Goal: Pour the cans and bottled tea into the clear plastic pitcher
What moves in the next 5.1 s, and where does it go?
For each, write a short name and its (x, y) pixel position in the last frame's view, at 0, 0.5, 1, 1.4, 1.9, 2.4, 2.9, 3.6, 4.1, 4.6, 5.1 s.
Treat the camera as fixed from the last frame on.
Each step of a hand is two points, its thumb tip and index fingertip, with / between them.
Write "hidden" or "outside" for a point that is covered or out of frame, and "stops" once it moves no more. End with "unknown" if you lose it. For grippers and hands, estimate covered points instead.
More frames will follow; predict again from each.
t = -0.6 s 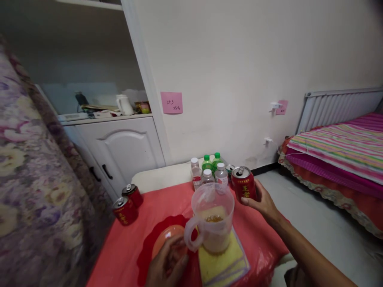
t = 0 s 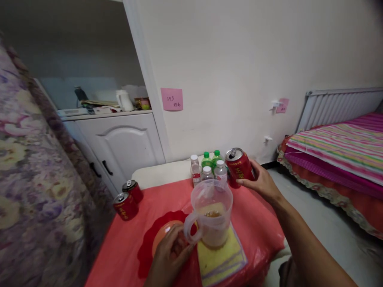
red tea can: (239, 167) (235, 174) (232, 179) (233, 180) (232, 181) (232, 181) (232, 180) (229, 178) (229, 176) stops
left hand: (195, 241)/(194, 234) (189, 245)/(191, 238) (184, 250)/(183, 228) (186, 253)/(185, 229) (184, 256)/(187, 234) (184, 258)/(192, 234) stops
right hand: (236, 180)/(239, 160) (233, 189)/(234, 165) (234, 195)/(231, 170) (237, 194)/(232, 172) (236, 194)/(231, 172) (236, 193)/(229, 172) (239, 192)/(228, 170) (239, 188)/(225, 167) (239, 186)/(224, 164) (241, 186)/(226, 164) (241, 183)/(228, 162)

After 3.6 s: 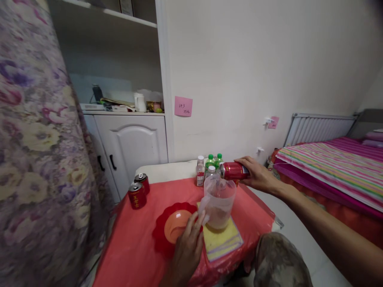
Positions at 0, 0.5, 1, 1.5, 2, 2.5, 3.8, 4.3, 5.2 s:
right hand: (242, 179)/(232, 162) (242, 177)/(232, 159) (243, 176)/(234, 159) (243, 174)/(235, 158) (243, 175)/(234, 159) (243, 173)/(234, 157) (245, 172)/(234, 156) stops

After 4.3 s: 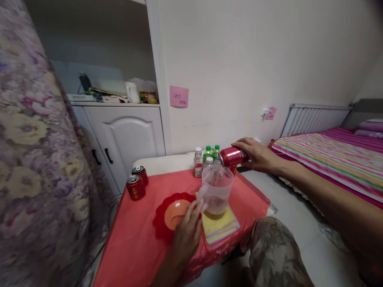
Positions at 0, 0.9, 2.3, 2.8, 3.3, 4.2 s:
red tea can: (233, 156) (230, 157) (220, 165) (219, 165) (223, 169) (224, 169)
right hand: (240, 161)/(229, 147) (240, 159)/(227, 147) (228, 160)/(214, 157) (229, 164)/(214, 159) (233, 167)/(217, 159) (233, 165)/(220, 158)

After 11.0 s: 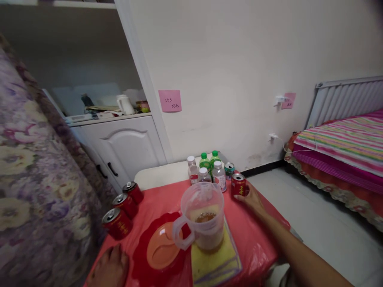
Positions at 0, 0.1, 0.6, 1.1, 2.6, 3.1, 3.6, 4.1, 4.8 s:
red tea can: (238, 186) (239, 188) (240, 196) (239, 196) (239, 189) (242, 176) (240, 183) (238, 186) (229, 186)
left hand: (122, 256)/(121, 248) (122, 253)/(119, 247) (122, 253)/(120, 247) (123, 253)/(120, 247) (122, 254)/(120, 247) (120, 255)/(120, 250) (117, 260)/(120, 251) (126, 273)/(128, 259) (125, 273)/(129, 259)
right hand: (235, 195)/(241, 185) (235, 198)/(241, 188) (240, 206)/(238, 188) (236, 207)/(237, 188) (235, 200)/(237, 183) (237, 191)/(240, 172) (240, 199)/(240, 171) (241, 205)/(236, 176) (239, 201)/(228, 175)

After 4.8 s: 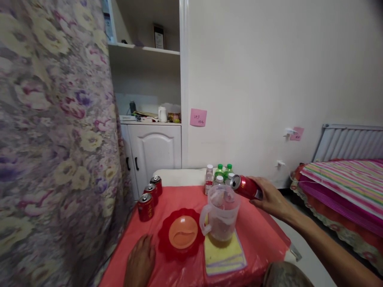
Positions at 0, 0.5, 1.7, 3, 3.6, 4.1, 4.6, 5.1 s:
red tea can: (246, 187) (243, 186) (243, 185) (241, 181) (241, 179) stops
right hand: (253, 200)/(246, 179) (253, 196)/(241, 177) (253, 191)/(242, 176) (251, 186)/(238, 171) (251, 184)/(238, 170) (251, 181)/(237, 168) (252, 180)/(238, 168) (254, 179)/(240, 168)

